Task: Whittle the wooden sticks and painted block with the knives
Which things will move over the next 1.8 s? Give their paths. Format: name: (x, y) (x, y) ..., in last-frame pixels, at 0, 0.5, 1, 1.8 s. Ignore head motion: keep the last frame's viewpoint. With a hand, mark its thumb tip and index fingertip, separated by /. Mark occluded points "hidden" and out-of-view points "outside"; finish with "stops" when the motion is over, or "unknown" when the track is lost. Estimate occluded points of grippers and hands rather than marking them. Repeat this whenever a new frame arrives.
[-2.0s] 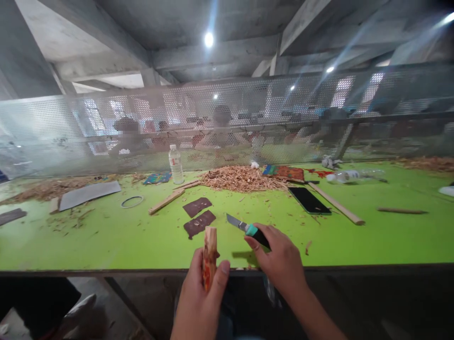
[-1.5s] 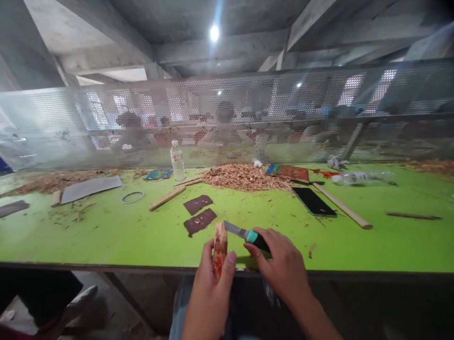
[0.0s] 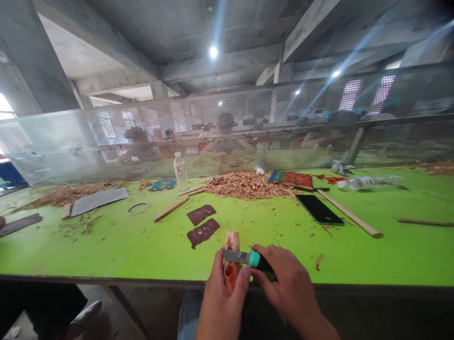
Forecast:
wooden block with red paint: (231, 260) (241, 281) (224, 263) (219, 262)
knife with black and teal handle: (253, 259) (260, 237) (256, 247) (250, 264)
left hand: (247, 264)/(232, 247) (254, 287)/(238, 262) (244, 272)/(222, 250) (239, 267)/(218, 255)
right hand: (250, 268)/(253, 250) (257, 246)/(261, 236) (251, 257)/(256, 245) (247, 274)/(249, 256)

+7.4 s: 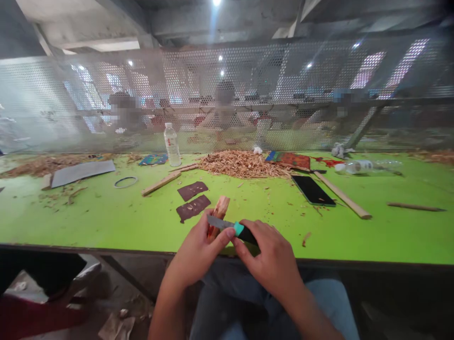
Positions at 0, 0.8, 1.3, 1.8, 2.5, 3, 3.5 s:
left hand: (232, 227)/(227, 211) (234, 228)/(232, 219) (233, 224)/(228, 204) (231, 220)/(225, 216) (237, 226)/(231, 218) (237, 230)/(230, 212) (233, 224)/(226, 207)

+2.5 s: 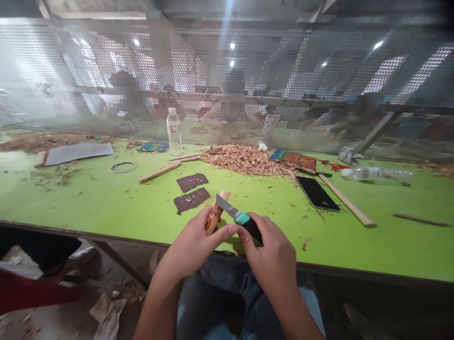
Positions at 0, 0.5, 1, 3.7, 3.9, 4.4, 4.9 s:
wooden block with red paint: (216, 212) (216, 213) (216, 209) (224, 267) (232, 215) (226, 165) (229, 170)
knife with black and teal handle: (241, 218) (238, 225) (240, 223) (289, 272) (270, 206) (239, 160) (243, 187)
left hand: (237, 223)/(231, 214) (237, 228)/(230, 208) (233, 220)/(226, 202) unknown
right hand: (237, 227)/(244, 217) (235, 234)/(240, 221) (235, 231)/(240, 217) (252, 264)/(247, 250) (254, 207)/(249, 200) (237, 166)/(237, 155) (244, 192)/(244, 194)

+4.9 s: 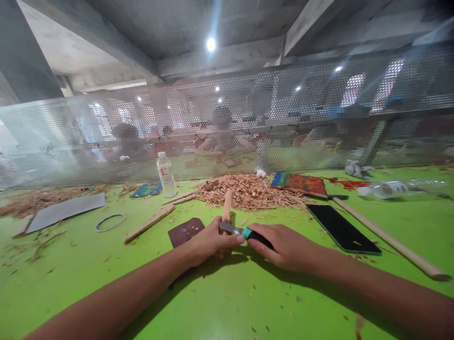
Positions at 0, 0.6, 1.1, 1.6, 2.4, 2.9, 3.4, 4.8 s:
wooden block with red paint: (226, 215) (238, 225) (234, 225) (232, 224) (233, 224) (233, 226) (231, 223) (235, 223)
knife with black and teal handle: (247, 234) (255, 255) (255, 254) (255, 235) (255, 252) (256, 234) (255, 252) (256, 252)
left hand: (249, 242)/(230, 230) (264, 266)/(249, 237) (266, 261)/(244, 243) (260, 240)/(247, 244) (269, 262)/(242, 246) (256, 238)/(244, 249) (269, 264)/(241, 244) (267, 257)/(244, 250)
right hand: (249, 243)/(251, 243) (258, 267)/(261, 271) (256, 267)/(262, 267) (256, 245)/(257, 247) (257, 267)/(262, 266) (255, 243)/(258, 247) (256, 266)/(263, 268) (256, 265)/(264, 265)

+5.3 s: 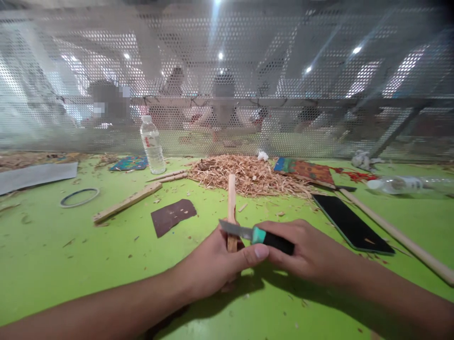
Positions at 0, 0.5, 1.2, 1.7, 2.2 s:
knife with black and teal handle: (258, 235) (256, 249) (262, 216) (256, 228) (255, 236)
left hand: (274, 250)/(244, 245) (276, 262)/(245, 245) (264, 238)/(241, 242) (261, 235)/(244, 245) (261, 248)/(245, 248)
right hand: (256, 253)/(266, 254) (258, 266)/(255, 253) (258, 229)/(263, 229) (254, 242)/(259, 243) (254, 251)/(262, 251)

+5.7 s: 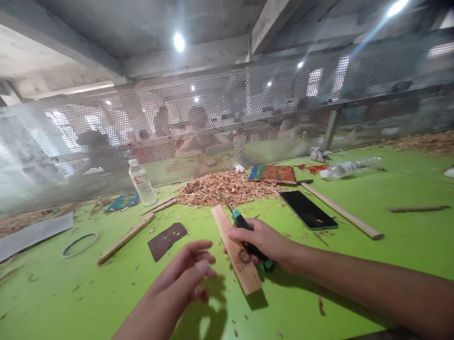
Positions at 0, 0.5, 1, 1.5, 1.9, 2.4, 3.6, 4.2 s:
wooden block with red paint: (236, 249) (215, 246) (215, 243) (214, 237) (215, 232) (211, 242) (209, 243) (221, 257)
knife with black and teal handle: (243, 225) (239, 226) (237, 231) (233, 234) (232, 226) (238, 214) (230, 226) (258, 188)
right hand: (226, 233)/(237, 239) (231, 237)/(233, 240) (232, 240)/(237, 239) (233, 243)/(239, 246) (233, 229)/(235, 228) (235, 220)/(242, 224) (230, 234)/(236, 233) (253, 191)/(255, 194)

